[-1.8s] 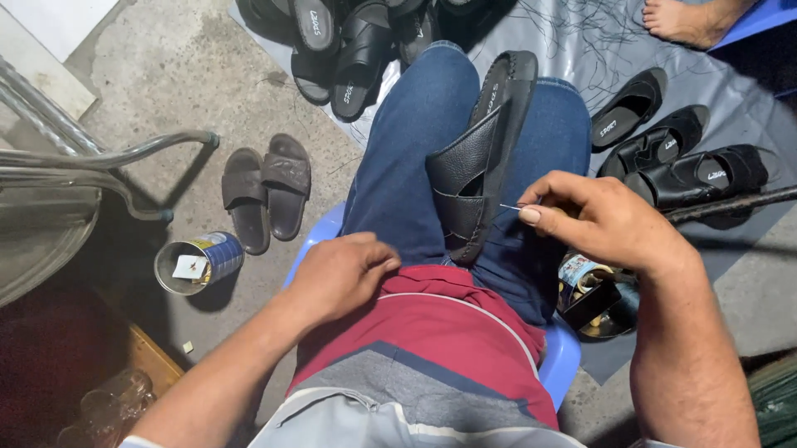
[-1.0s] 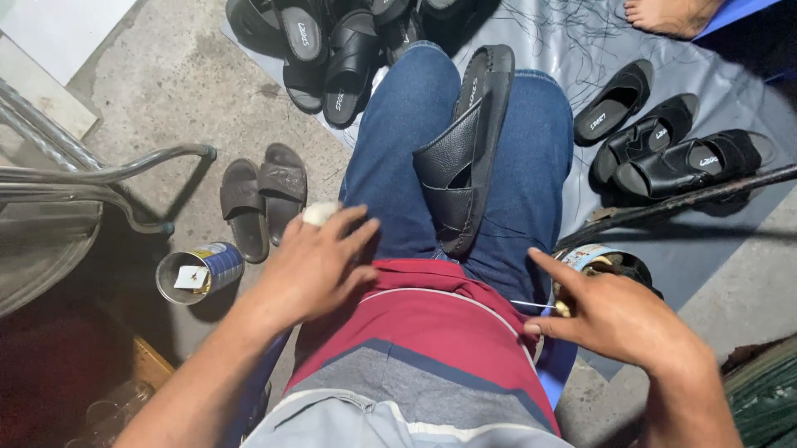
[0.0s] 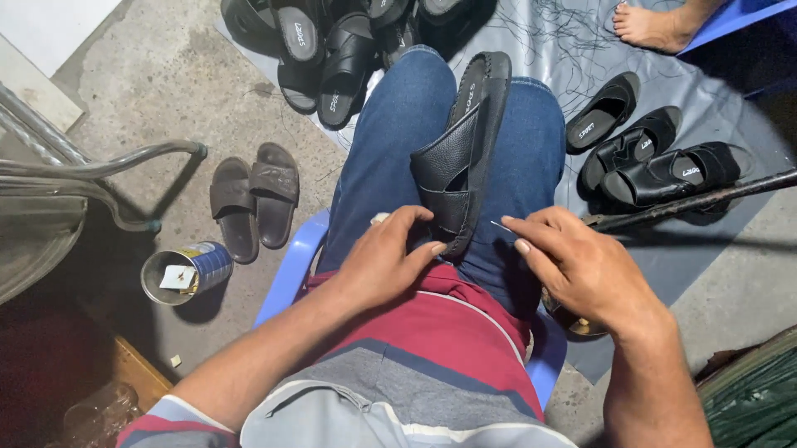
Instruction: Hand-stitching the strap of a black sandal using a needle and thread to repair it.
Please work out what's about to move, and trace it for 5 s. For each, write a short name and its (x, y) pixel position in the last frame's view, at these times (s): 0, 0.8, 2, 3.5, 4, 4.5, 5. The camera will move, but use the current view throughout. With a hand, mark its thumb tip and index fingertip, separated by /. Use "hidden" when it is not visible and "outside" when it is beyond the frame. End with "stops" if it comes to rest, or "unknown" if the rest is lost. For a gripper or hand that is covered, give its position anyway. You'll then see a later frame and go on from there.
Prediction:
brass-handled stitching awl: (513, 231) hidden hidden hidden hidden (523, 199) (562, 245)
thin dark stitching thread: (488, 244) hidden (450, 190) hidden hidden (494, 210) (504, 239)
left hand: (438, 248)/(430, 216) (457, 231)/(456, 231) (430, 271)/(438, 264) (449, 239)/(433, 223) (449, 239)/(432, 225) (438, 245)/(432, 226) (481, 222)/(490, 216)
right hand: (523, 249)/(505, 221) (502, 237)/(481, 221) (486, 213)/(483, 208) (481, 220)/(484, 213) (471, 219)/(478, 211) (555, 232)/(524, 192) (521, 257)/(507, 202)

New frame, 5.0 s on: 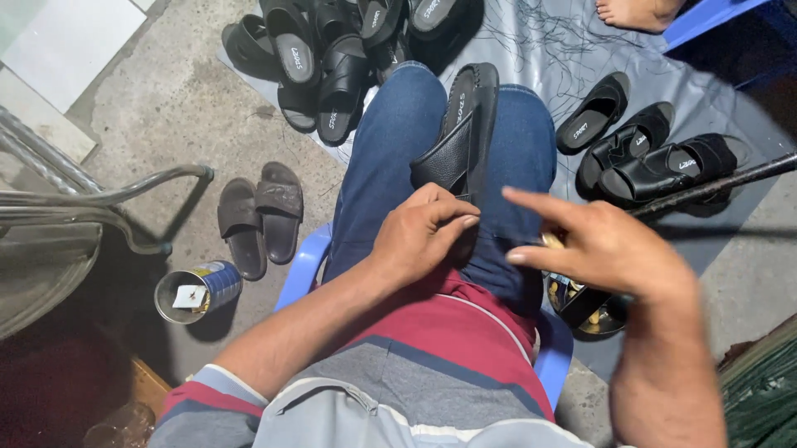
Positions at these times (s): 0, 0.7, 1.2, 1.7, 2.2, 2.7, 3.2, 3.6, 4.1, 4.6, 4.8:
black leather cross-strap sandal: (457, 154) (453, 162) (453, 163) (453, 165) (453, 165) (453, 165) (454, 166) (537, 117) outside outside outside
brass-handled stitching awl: (550, 239) hidden hidden (511, 224) (516, 229) (521, 226) (482, 252) (610, 247) (711, 348) (758, 354) outside
thin dark stitching thread: (496, 236) hidden hidden (497, 207) (476, 223) (476, 221) hidden hidden hidden hidden hidden
left hand: (472, 221)/(480, 215) (450, 248)/(454, 244) (430, 247)/(430, 229) (420, 234)/(440, 231) (442, 245)/(442, 236) (413, 246)/(424, 237) (317, 232)/(309, 202) (474, 272)/(462, 178) (610, 391)/(636, 362) outside outside
right hand: (512, 252)/(497, 200) (546, 215)/(538, 214) (512, 230)/(512, 206) (488, 220)/(485, 214) (488, 221)/(483, 218) (493, 221)/(493, 207) (454, 258)/(470, 242) (573, 231)/(576, 228) (753, 315)/(710, 336) outside/(773, 325) outside

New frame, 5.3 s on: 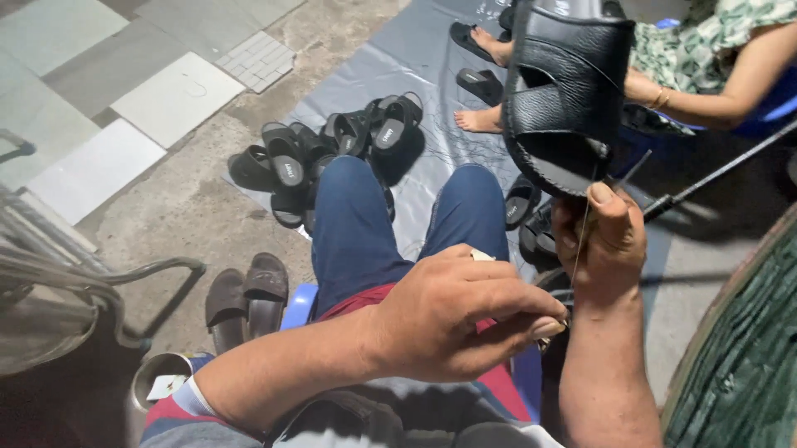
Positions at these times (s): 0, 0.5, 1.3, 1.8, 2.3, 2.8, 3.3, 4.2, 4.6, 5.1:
black leather cross-strap sandal: (567, 87) (504, 57) (441, 191) (452, 189) (475, 165) (432, 204) (414, 202) (410, 193) stops
brass-handled stitching awl: (588, 224) (540, 206) (471, 260) (482, 262) (496, 245) (461, 271) (444, 270) (437, 225) stops
thin dark stitching thread: (580, 246) (549, 255) hidden hidden hidden hidden hidden hidden hidden hidden
left hand: (550, 328)/(557, 321) (531, 345)/(546, 335) (417, 261)/(415, 228) (444, 246)/(438, 234) (485, 217)/(462, 216) (441, 240)/(440, 252) (414, 248)/(414, 258) (421, 239)/(414, 251) (421, 239)/(415, 252) (428, 242)/(424, 252)
right hand: (593, 189)/(579, 196) (545, 168)/(519, 150) (446, 255)/(451, 249) (460, 255)/(465, 246) (476, 238)/(485, 227) (441, 269)/(448, 255) (419, 275)/(431, 263) (453, 228)/(431, 224) (457, 230)/(433, 227) (450, 232)/(436, 233)

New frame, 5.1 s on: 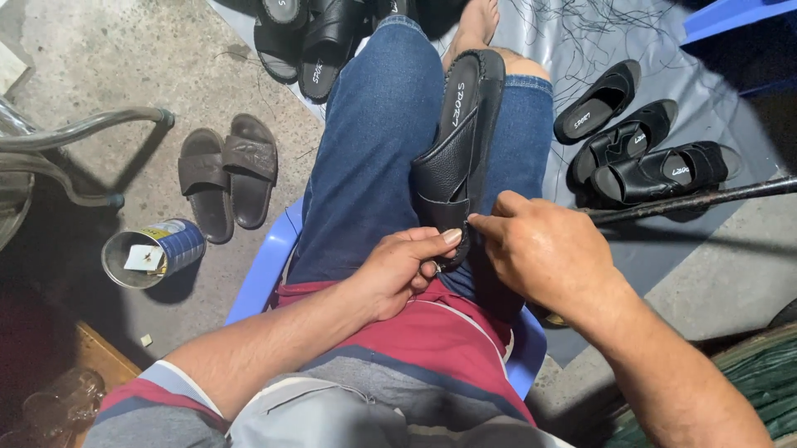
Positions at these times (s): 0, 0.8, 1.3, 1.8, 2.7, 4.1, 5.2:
brass-handled stitching awl: (473, 223) hidden hidden hidden (507, 198) hidden (510, 226)
thin dark stitching thread: hidden hidden (447, 232) hidden hidden hidden (468, 220)
left hand: (458, 236)/(448, 242) (409, 269)/(414, 264) (441, 248)/(445, 237) (453, 237)/(429, 220) (483, 230)/(488, 205) (442, 258)/(450, 242) (430, 254)/(418, 238)
right hand: (495, 237)/(474, 226) (481, 224)/(484, 217) (483, 218)/(483, 206) (481, 212)/(483, 206) (560, 223)/(511, 186) (725, 228)/(744, 218) (477, 222)/(477, 214)

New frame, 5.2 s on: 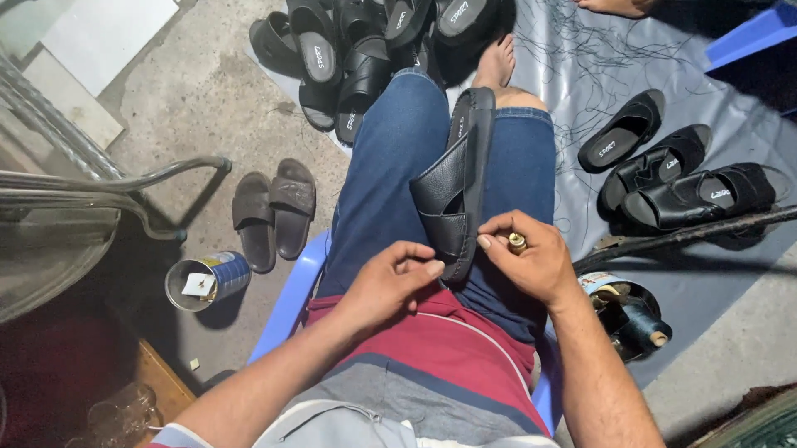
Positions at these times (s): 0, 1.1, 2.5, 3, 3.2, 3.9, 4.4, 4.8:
brass-handled stitching awl: (516, 241) (548, 265) (475, 228) hidden hidden hidden hidden (472, 227)
thin dark stitching thread: (476, 236) hidden hidden hidden hidden hidden hidden (446, 215)
left hand: (440, 268)/(431, 256) (411, 257)/(415, 229) (454, 236)/(442, 254) (462, 244)/(458, 255) (462, 245)/(461, 257) (461, 246)/(462, 259) (462, 248)/(463, 259) (419, 274)/(422, 275)
right hand: (484, 239)/(483, 231) (534, 274)/(526, 254) (505, 242)/(473, 226) (500, 246)/(478, 234) (498, 245)/(481, 234) (494, 242)/(484, 234) (485, 240)/(490, 240) (485, 233)/(487, 231)

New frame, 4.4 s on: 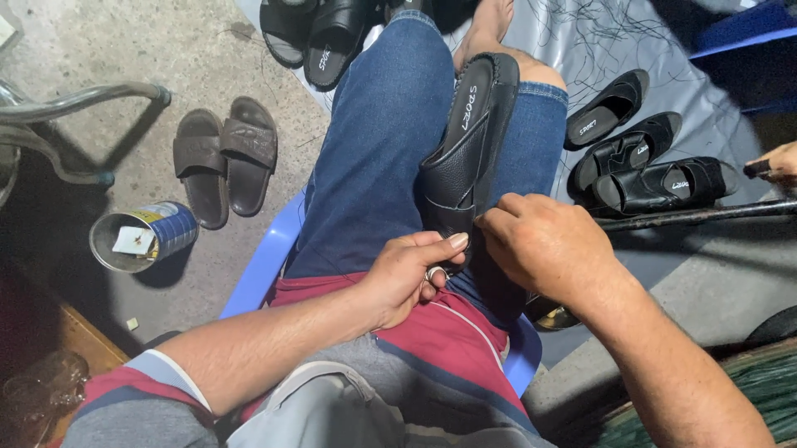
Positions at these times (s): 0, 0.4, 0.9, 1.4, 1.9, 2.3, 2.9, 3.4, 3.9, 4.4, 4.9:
brass-handled stitching awl: hidden (480, 222) hidden hidden hidden hidden hidden hidden (539, 242) (519, 236) hidden
thin dark stitching thread: hidden (448, 201) hidden hidden hidden hidden (512, 233) (501, 231) (489, 230) (477, 242) (505, 253)
left hand: (464, 241)/(461, 250) (413, 266)/(414, 265) (431, 287)/(433, 294) (440, 255)/(446, 244) (438, 250)/(416, 228) (445, 239)/(426, 222) (436, 238)/(428, 228) (494, 226)/(496, 220) (468, 234)/(473, 225) (463, 250)/(468, 241) (457, 244)/(464, 236)
right hand: (490, 235)/(495, 235) (494, 230)/(495, 227) (501, 228)/(498, 223) (498, 242)/(494, 229) (496, 234)/(490, 224) (489, 229)/(487, 224) (571, 242)/(531, 195) (565, 250)/(518, 217) (498, 231)/(494, 236) (490, 248)/(487, 240) (715, 236)/(720, 206)

